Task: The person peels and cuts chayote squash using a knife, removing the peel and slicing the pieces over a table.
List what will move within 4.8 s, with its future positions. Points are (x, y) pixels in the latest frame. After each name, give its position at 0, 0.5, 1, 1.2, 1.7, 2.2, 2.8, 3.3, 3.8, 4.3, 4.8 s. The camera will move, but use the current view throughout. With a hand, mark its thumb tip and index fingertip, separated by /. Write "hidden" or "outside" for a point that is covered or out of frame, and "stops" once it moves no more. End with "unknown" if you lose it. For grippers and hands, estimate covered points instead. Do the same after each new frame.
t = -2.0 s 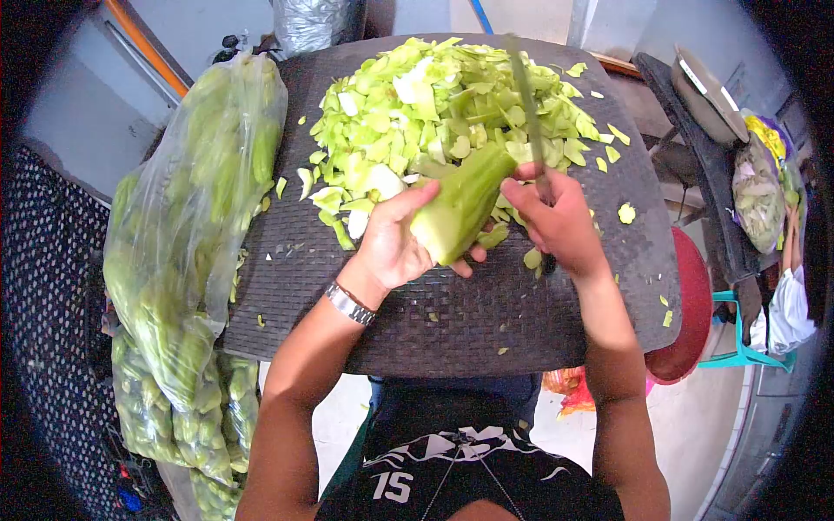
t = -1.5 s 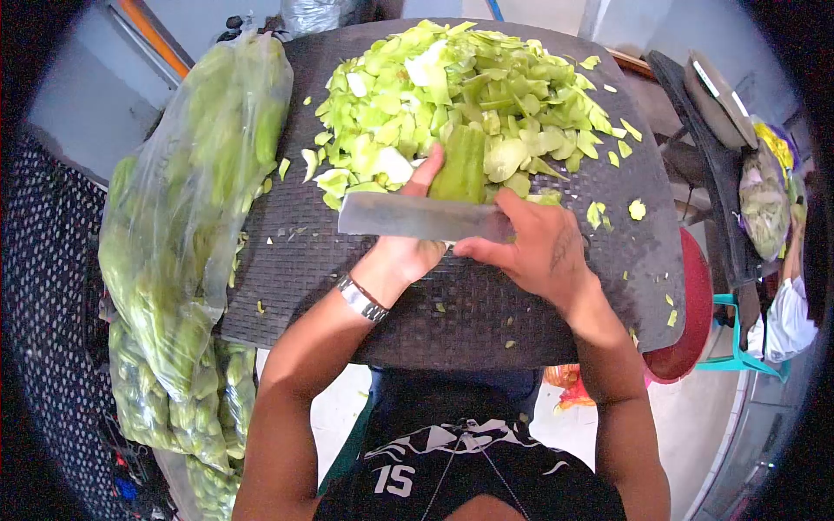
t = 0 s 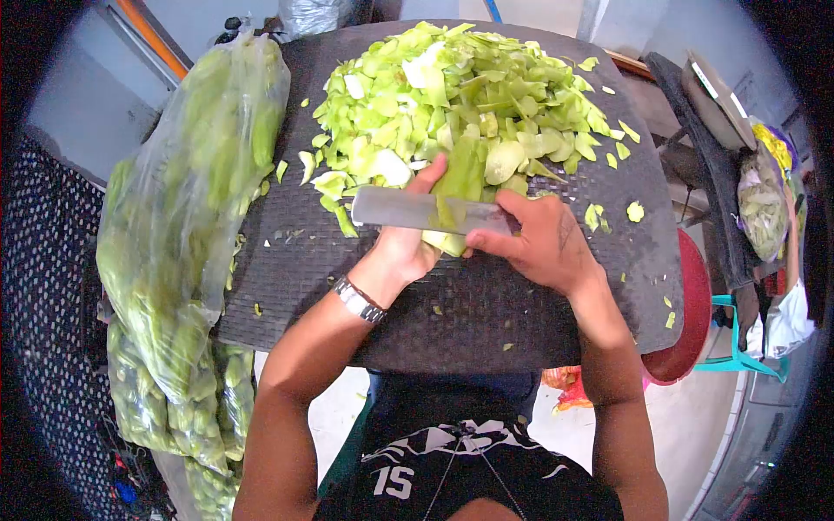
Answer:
green chayote squash: (456, 190) (458, 210) (451, 198) (445, 190) (425, 182) (424, 179) (439, 181) (448, 184) (438, 189) stops
broad steel knife with black handle: (440, 214) (486, 164) (517, 135) (534, 162) (542, 143) (465, 144) (423, 226) (436, 220) (499, 124) (414, 242) (425, 235)
left hand: (434, 156)/(478, 167) (440, 166)/(478, 183) (431, 152)/(480, 178) (426, 145)/(471, 163) (405, 145)/(449, 156) (397, 141)/(441, 146) (412, 147)/(456, 157) (422, 151)/(467, 162) (411, 145)/(459, 155) (407, 151)/(447, 166) (412, 149)/(455, 159)
right hand: (470, 241)/(505, 224) (507, 195)/(537, 197) (543, 168)/(575, 179) (554, 153)/(575, 188) (570, 144)/(523, 195) (491, 202)/(513, 211) (446, 259)/(489, 221) (463, 245)/(505, 214) (522, 175)/(534, 191) (439, 273)/(478, 225) (454, 264)/(487, 222)

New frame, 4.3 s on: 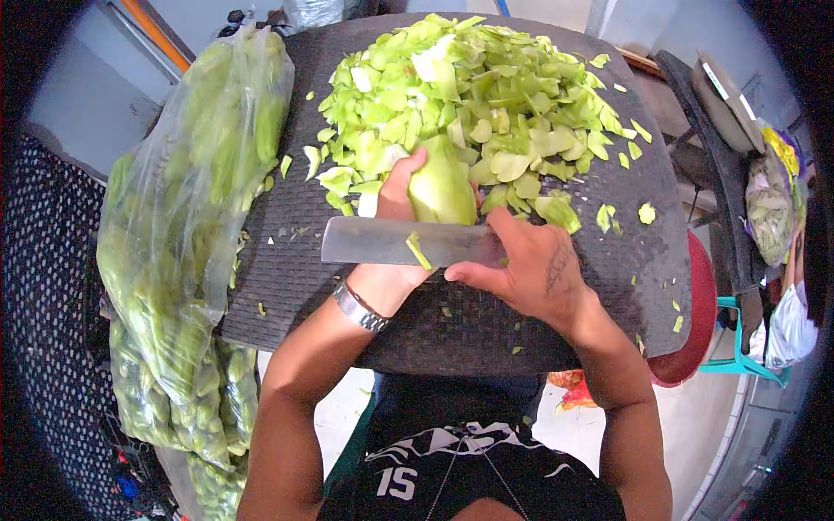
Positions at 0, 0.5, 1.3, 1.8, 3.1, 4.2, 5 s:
green chayote squash: (442, 189) (448, 186) (447, 181) (451, 196) (445, 188) (470, 208) (443, 181)
broad steel knife with black handle: (425, 244) (436, 237) (456, 224) (523, 127) (554, 133) (490, 189) (533, 121)
left hand: (418, 148)/(459, 164) (424, 146)/(468, 157) (424, 149)/(467, 151) (429, 144)/(484, 163) (416, 136)/(466, 143) (477, 232)/(487, 172) (412, 134)/(472, 143)
right hand: (450, 276)/(491, 226) (467, 268)/(501, 224) (485, 248)/(525, 215) (546, 167)/(570, 187) (582, 146)/(551, 196) (521, 218)/(551, 191) (557, 163)/(571, 177)

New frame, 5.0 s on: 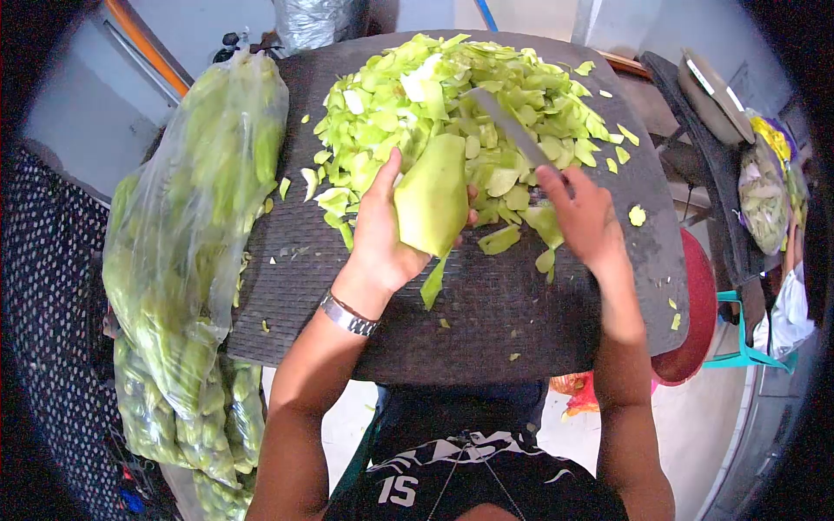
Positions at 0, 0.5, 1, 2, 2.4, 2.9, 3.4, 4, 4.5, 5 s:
broad steel knife with black handle: (517, 134) (414, 263) (418, 252) (432, 238) (534, 140) (437, 213) (429, 233) (530, 120) (420, 242) (498, 136)
left hand: (401, 154)/(459, 160) (400, 157)/(439, 171) (409, 163)/(438, 171) (408, 163)/(446, 156) (401, 156)/(449, 163) (415, 167)/(450, 172) (421, 168)/(461, 168) (417, 160)/(451, 168) (412, 170)/(446, 172) (404, 155)/(442, 161)
right hand: (542, 173)/(557, 186) (445, 290)/(480, 248) (448, 280)/(485, 241) (466, 265)/(496, 233) (560, 172)/(579, 185) (474, 238)/(506, 222) (461, 262)/(497, 235) (556, 163)/(567, 185) (453, 272)/(489, 242) (529, 180)/(547, 195)

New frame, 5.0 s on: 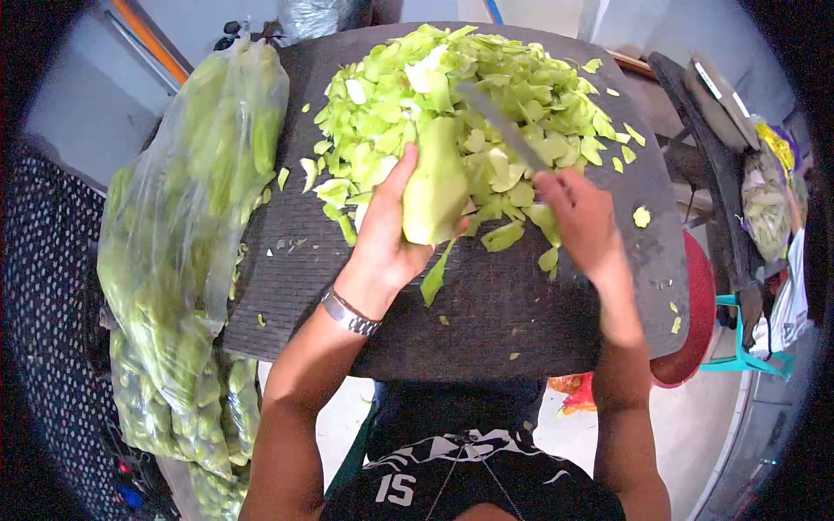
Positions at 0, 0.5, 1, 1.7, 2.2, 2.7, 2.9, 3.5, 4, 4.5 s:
green chayote squash: (435, 186) (446, 211) (435, 200) (458, 193) (463, 204) (477, 213) (467, 203) (469, 229) (438, 186) (441, 195)
broad steel knife with black handle: (506, 130) (480, 187) (523, 132) (453, 237) (460, 197) (531, 121) (495, 129) (495, 172) (438, 220) (419, 257)
left hand: (408, 147)/(447, 155) (424, 161)/(471, 176) (414, 150)/(446, 157) (461, 211)/(479, 178) (455, 227)/(487, 190) (476, 270)/(508, 202) (479, 245)/(492, 193) (486, 272)/(502, 212) (405, 151)/(455, 159) (420, 155)/(453, 159)
right hand: (537, 177)/(553, 193) (514, 218)/(547, 196) (558, 169)/(550, 214) (490, 259)/(519, 210) (508, 228)/(519, 210) (561, 165)/(571, 184) (537, 198)/(543, 193) (533, 198)/(558, 189) (475, 257)/(498, 223) (454, 287)/(492, 245)

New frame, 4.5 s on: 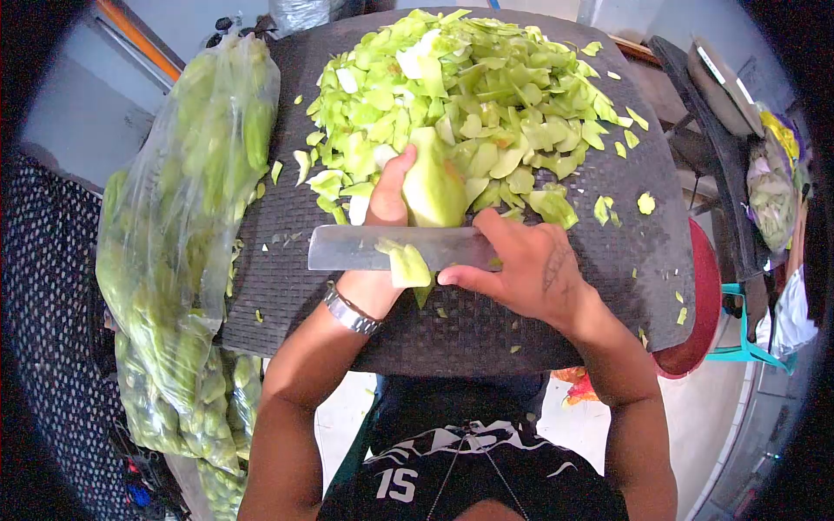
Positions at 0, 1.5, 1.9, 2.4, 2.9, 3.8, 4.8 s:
broad steel knife with black handle: (412, 249) (422, 228) (455, 168) (455, 191) (442, 183) (456, 159) (422, 210)
left hand: (410, 142)/(447, 146) (402, 140)/(456, 147) (408, 145)/(462, 160) (408, 144)/(464, 156) (406, 145)/(455, 153) (413, 141)/(450, 150) (399, 141)/(443, 144)
right hand: (449, 280)/(488, 235) (463, 251)/(496, 220) (492, 216)/(521, 197) (492, 220)/(525, 194) (482, 223)/(510, 205) (499, 205)/(521, 197) (466, 242)/(495, 202)

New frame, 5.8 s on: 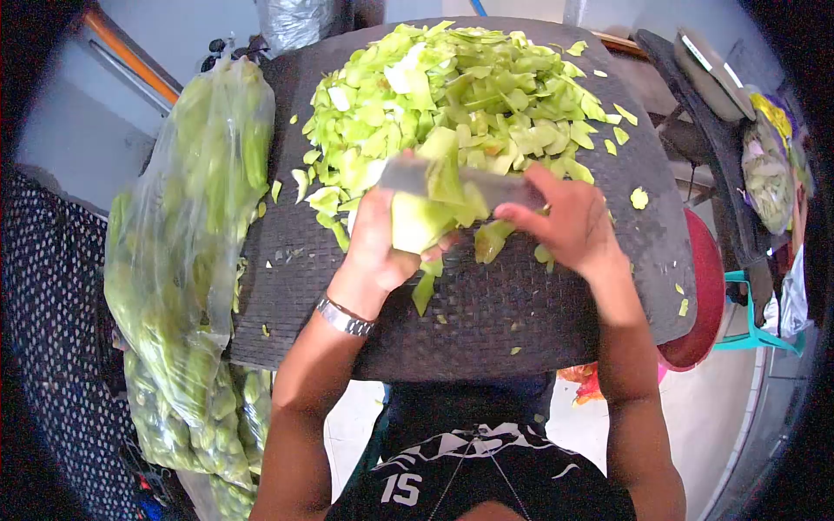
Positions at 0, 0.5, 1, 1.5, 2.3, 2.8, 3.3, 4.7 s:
green chayote squash: (427, 201) (419, 190) (392, 197) (412, 213) (440, 274) (440, 281) (460, 288) (455, 293)
broad steel knife with black handle: (464, 185) (505, 116) (638, 127) (511, 197) (462, 277) (452, 275) (471, 273) (448, 295)
left hand: (399, 158)/(448, 167) (404, 153)/(430, 154) (356, 151)/(388, 153) (354, 157)/(409, 165) (390, 224)/(442, 234) (380, 233)/(437, 243) (398, 233)/(450, 233) (377, 224)/(397, 188)
right hand: (503, 209)/(531, 187) (543, 161)/(556, 180) (608, 169)/(548, 162) (525, 264)/(524, 274) (480, 360)/(494, 355) (469, 355)/(488, 351) (490, 348)/(503, 344) (490, 360)/(491, 343)

